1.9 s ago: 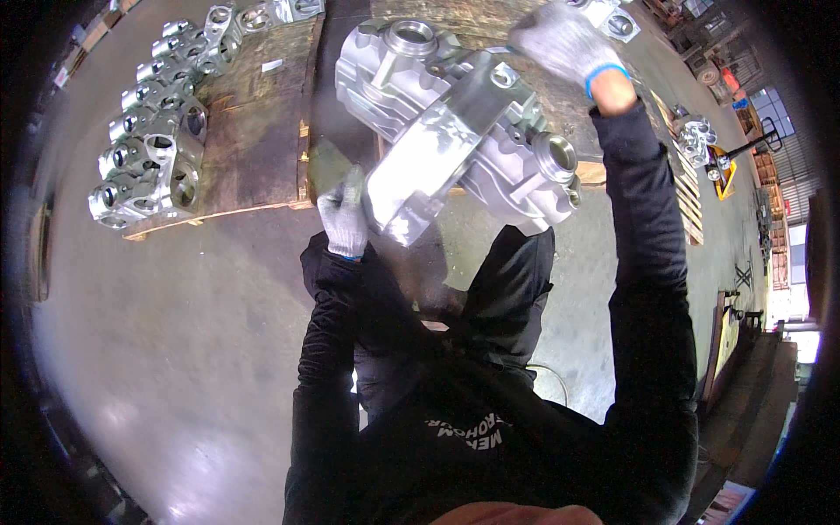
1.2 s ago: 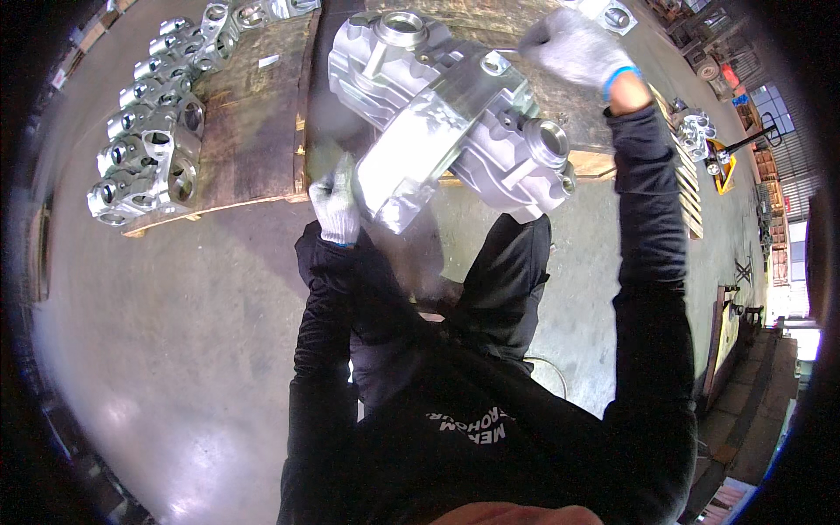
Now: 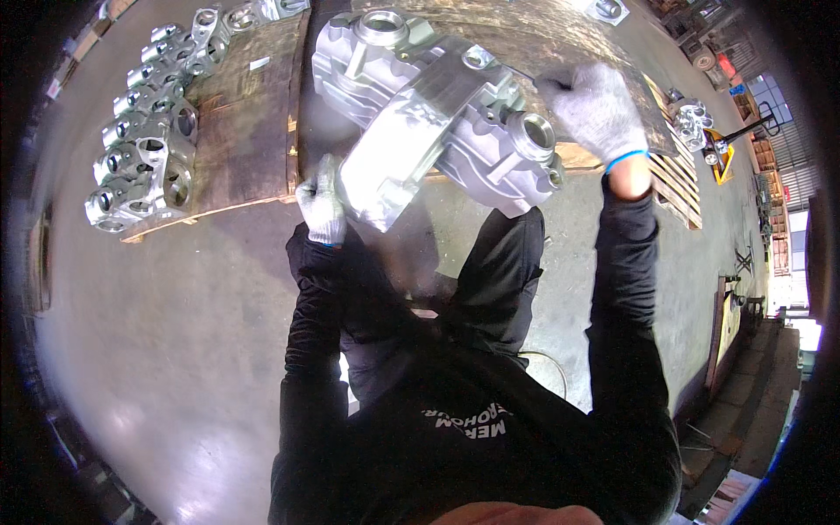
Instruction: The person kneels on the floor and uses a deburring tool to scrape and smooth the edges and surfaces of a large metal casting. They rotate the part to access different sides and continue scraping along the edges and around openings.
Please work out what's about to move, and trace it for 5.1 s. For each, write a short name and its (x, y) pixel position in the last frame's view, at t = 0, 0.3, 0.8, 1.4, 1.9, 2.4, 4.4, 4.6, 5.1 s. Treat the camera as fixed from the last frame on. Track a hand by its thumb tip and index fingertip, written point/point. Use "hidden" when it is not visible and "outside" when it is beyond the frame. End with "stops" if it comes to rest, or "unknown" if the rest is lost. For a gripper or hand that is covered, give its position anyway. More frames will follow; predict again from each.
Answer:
large aluminum casting: (430, 112) (428, 112) (428, 114) (429, 113) (423, 112) (414, 116) (391, 111) (399, 107) (478, 71)
metal file with teal handle: (525, 75) (525, 79) (520, 83) (531, 95) (537, 101) (553, 111) (555, 129) (561, 136) (621, 185)
left hand: (326, 156)/(336, 174) (324, 159)/(331, 177) (322, 163)/(332, 163) (321, 159)/(333, 178) (305, 171)/(315, 165) (302, 179)/(313, 175) (288, 170)/(296, 162) (287, 159)/(300, 152) (367, 36)/(383, 6)
right hand: (534, 80)/(537, 81) (542, 80)/(546, 82) (538, 93)/(541, 86) (554, 101)/(553, 105) (554, 117)/(553, 109) (570, 125)/(565, 125) (570, 158)/(564, 150) (576, 154)/(568, 144) (603, 203)/(595, 186)

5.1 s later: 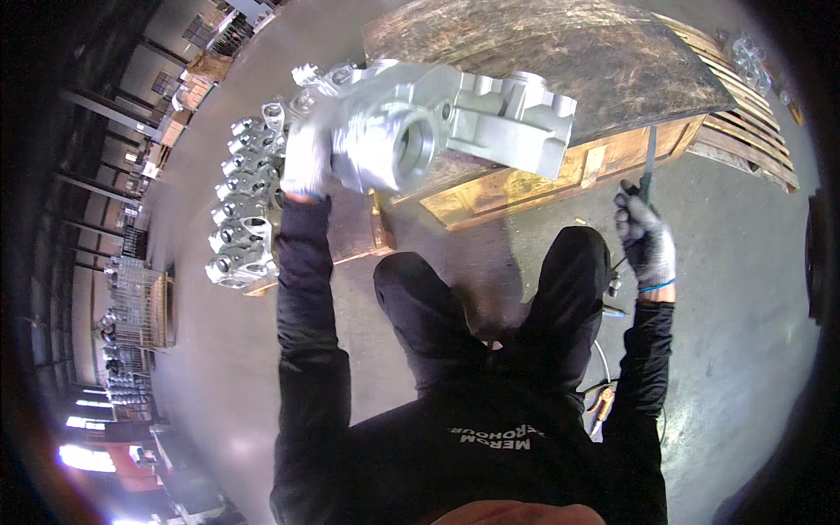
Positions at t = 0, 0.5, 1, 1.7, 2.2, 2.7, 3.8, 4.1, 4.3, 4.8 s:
large aluminum casting: (440, 115) (452, 95) (479, 79) (478, 90) (481, 145) (465, 97) stops
metal file with teal handle: (648, 168) (621, 115) (613, 56) (624, 68) (652, 114) (591, 16) (576, 16) (616, 33) (610, 85) (599, 81)
left hand: (334, 133)/(335, 104) (359, 56)/(358, 45) (335, 106)/(336, 100) (371, 133)/(368, 134) (347, 187)/(355, 175) (344, 120)/(335, 118) (418, 121)/(405, 132) (414, 118)/(402, 133) (411, 118)/(401, 130) (402, 128)/(400, 131)
right hand: (630, 197)/(623, 179) (567, 140)/(580, 140) (580, 66)/(585, 75) (588, 69)/(592, 80) (610, 113)/(617, 125) (567, 44)/(579, 52) (561, 47)/(575, 49) (614, 82)/(617, 76) (633, 112)/(633, 100) (627, 114)/(620, 101)

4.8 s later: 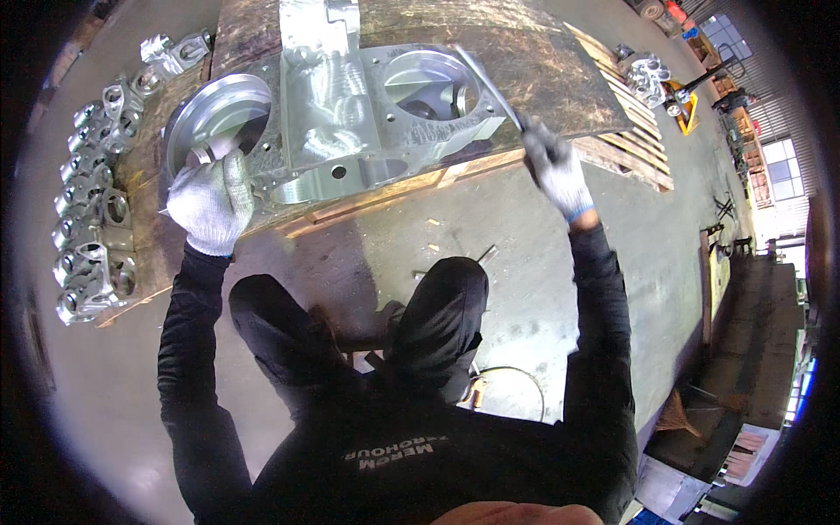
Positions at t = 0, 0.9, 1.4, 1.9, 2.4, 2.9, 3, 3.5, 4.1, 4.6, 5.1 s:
large aluminum casting: (331, 112) (329, 108) (325, 109) (310, 113) (306, 109) (312, 114) (309, 112) (316, 111) (324, 110) stops
metal file with teal handle: (499, 98) (475, 56) (476, 52) (462, 52) (408, 51) (452, 84) (491, 116) (459, 96) (462, 89) (439, 94) (492, 77)
left hand: (238, 155)/(235, 156) (237, 153)/(236, 153) (247, 149)/(238, 164) (257, 148)/(245, 171) (257, 146)/(247, 161) (258, 141)/(249, 161) (258, 141)/(248, 164) (257, 140)/(245, 160) (255, 140)/(243, 156) (251, 140)/(238, 153) (247, 143)/(236, 159)
right hand: (523, 142)/(517, 123) (504, 91)/(498, 77) (483, 62)/(487, 54) (467, 57)/(482, 72) (416, 62)/(428, 56) (477, 104)/(479, 92) (515, 125)/(516, 116) (490, 123)/(495, 111) (491, 122)/(491, 113) (480, 125)/(468, 105) (528, 100)/(507, 80)

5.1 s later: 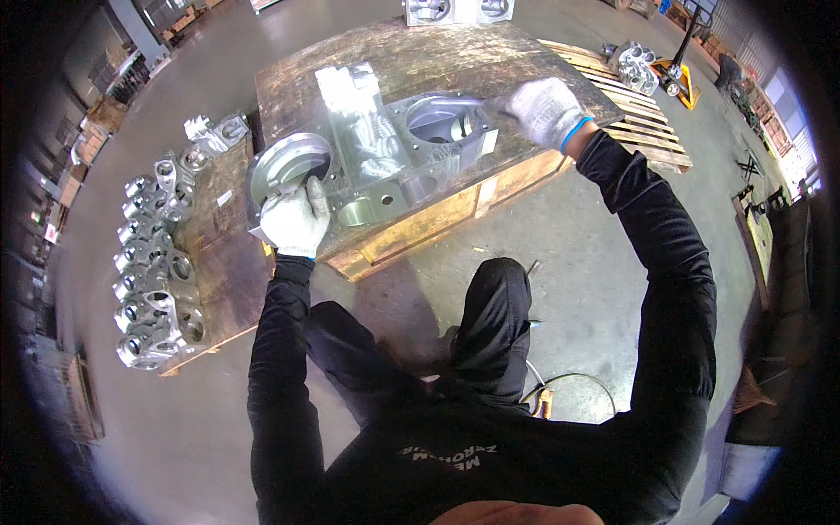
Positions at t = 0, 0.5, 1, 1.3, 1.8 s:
large aluminum casting: (371, 150) (371, 149) (370, 150) (371, 151) (376, 172)
metal file with teal handle: (480, 104) (453, 115) (451, 114) (454, 120) (406, 110)
left hand: (315, 180)/(305, 196) (314, 179)/(304, 192) (316, 180)/(306, 195) (316, 179)/(307, 193) (373, 82)/(396, 79)
right hand: (510, 112)/(492, 103) (496, 119)/(484, 117) (491, 119)/(478, 113) (492, 127)/(482, 122) (431, 126)/(419, 125)

